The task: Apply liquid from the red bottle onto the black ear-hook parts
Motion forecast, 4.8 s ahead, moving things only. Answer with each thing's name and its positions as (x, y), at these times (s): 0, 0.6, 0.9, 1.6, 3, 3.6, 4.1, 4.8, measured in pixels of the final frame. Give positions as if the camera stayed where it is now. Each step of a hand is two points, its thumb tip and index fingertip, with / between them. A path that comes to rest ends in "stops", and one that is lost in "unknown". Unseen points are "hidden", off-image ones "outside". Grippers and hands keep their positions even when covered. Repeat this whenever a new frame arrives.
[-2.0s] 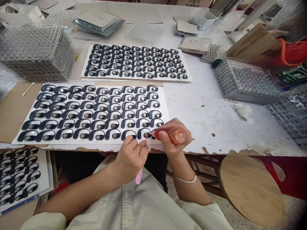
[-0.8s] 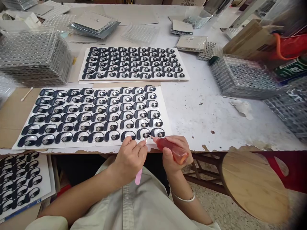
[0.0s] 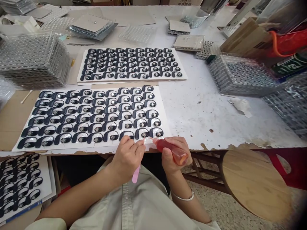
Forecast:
red squeeze bottle: (170, 150) (170, 150) (170, 151) (172, 139) (169, 148) (167, 148) (169, 144) (188, 118)
pink tweezers: (139, 164) (138, 163) (137, 161) (133, 150) (130, 140) (129, 142) (130, 142) (94, 141)
left hand: (140, 146)/(146, 148) (140, 146)/(146, 147) (139, 146)/(145, 147) (138, 142)/(143, 145) (137, 139)/(143, 140) (136, 139)/(143, 141) (137, 139)/(142, 142) (112, 131)/(112, 129)
right hand: (163, 147)/(166, 140) (162, 147)/(166, 140) (162, 148)/(166, 141) (167, 135)/(166, 134) (163, 146)/(165, 139) (159, 144)/(162, 139) (158, 139)/(162, 136) (188, 110)/(189, 116)

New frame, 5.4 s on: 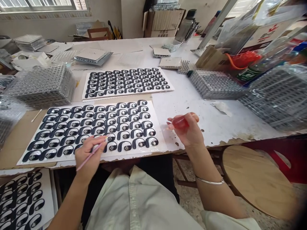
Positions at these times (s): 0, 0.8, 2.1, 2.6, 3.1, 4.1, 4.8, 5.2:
red squeeze bottle: (182, 122) (156, 129) (151, 132) (151, 133) (151, 133) (159, 141) (155, 143) (156, 143)
pink tweezers: (92, 154) (135, 159) stops
left hand: (106, 142)/(106, 139) (136, 144)/(141, 145) stops
right hand: (185, 114)/(185, 120) (150, 129)/(151, 125) (142, 131)/(146, 127) (142, 132)/(146, 128) (142, 132)/(146, 128) (152, 142)/(157, 131) (147, 143)/(150, 134) (148, 143)/(151, 134)

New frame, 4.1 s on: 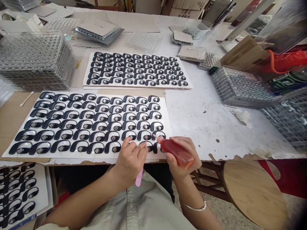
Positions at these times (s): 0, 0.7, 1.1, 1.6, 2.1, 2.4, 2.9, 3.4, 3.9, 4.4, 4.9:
red squeeze bottle: (176, 152) (169, 153) (170, 154) (172, 153) (172, 156) (172, 156) (172, 156) (174, 140) (172, 141) (174, 142) (170, 149)
pink tweezers: (141, 167) (141, 167) (142, 167) (141, 166) (139, 164) (138, 162) (137, 160) (133, 151) (131, 143) stops
left hand: (143, 149)/(148, 150) (144, 149)/(148, 150) (144, 149)/(149, 150) (143, 148)/(149, 149) (141, 149)/(147, 150) (141, 147)/(147, 149) (140, 146)/(147, 148) (142, 143)/(145, 147) (140, 141)/(144, 142) stops
right hand: (165, 151)/(173, 140) (158, 150)/(163, 141) (159, 150)/(164, 142) (161, 150)/(166, 142) (161, 151)/(167, 143) (162, 152)/(166, 145) (161, 152)/(165, 144) (169, 136)/(167, 135) (167, 137)/(165, 135) (169, 138)/(167, 135) (162, 146)/(165, 139)

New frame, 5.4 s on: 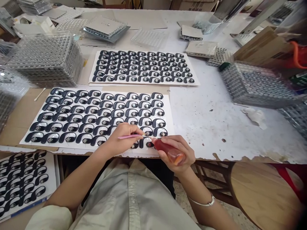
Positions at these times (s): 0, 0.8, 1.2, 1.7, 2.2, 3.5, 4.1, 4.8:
red squeeze bottle: (169, 151) (208, 104) (179, 106) (170, 116) (164, 117) (165, 117) (165, 119) (167, 120)
pink tweezers: (131, 137) (133, 140) (142, 146) (143, 150) stops
left hand: (141, 136)/(145, 136) (143, 131)/(147, 131) (148, 132)/(149, 134) stops
right hand: (157, 149)/(162, 140) (229, 93)/(206, 99) (175, 100)/(172, 101) (158, 115)/(161, 112) (152, 117)/(156, 114) (154, 115)/(158, 113) (153, 118)/(158, 114) (154, 119)/(160, 115)

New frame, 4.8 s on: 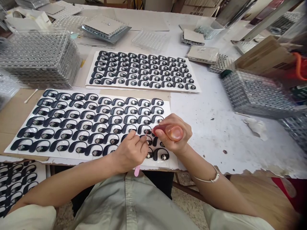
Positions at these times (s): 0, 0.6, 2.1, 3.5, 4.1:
red squeeze bottle: (168, 132) (168, 132) (166, 132) (186, 103) (189, 98)
pink tweezers: (140, 162) (138, 158) (132, 141) (74, 135) (136, 132)
left hand: (147, 143)/(145, 145) (147, 143)/(144, 146) (141, 137)/(144, 137) (94, 127)/(100, 134) (138, 135)/(130, 142)
right hand: (154, 130)/(160, 126) (155, 130)/(160, 127) (155, 129)/(158, 128) (207, 88)/(191, 100) (214, 86)/(197, 97)

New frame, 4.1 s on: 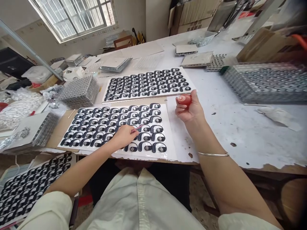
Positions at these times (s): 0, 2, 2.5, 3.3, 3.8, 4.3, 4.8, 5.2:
red squeeze bottle: (185, 100) hidden hidden (194, 123) stops
pink tweezers: (136, 130) (117, 124) (65, 115) (138, 153) (143, 165) (143, 166) (126, 157) (79, 107)
thin pin-like stick: hidden hidden hidden (144, 161) (157, 146) (151, 145) (182, 116) (191, 106)
left hand: (139, 132)/(132, 138) (119, 124)/(119, 126) (70, 113)/(67, 114) (145, 163)/(139, 168) (143, 158)/(145, 151) (143, 157)/(145, 151) (131, 151)/(135, 152) (84, 105)/(93, 103)

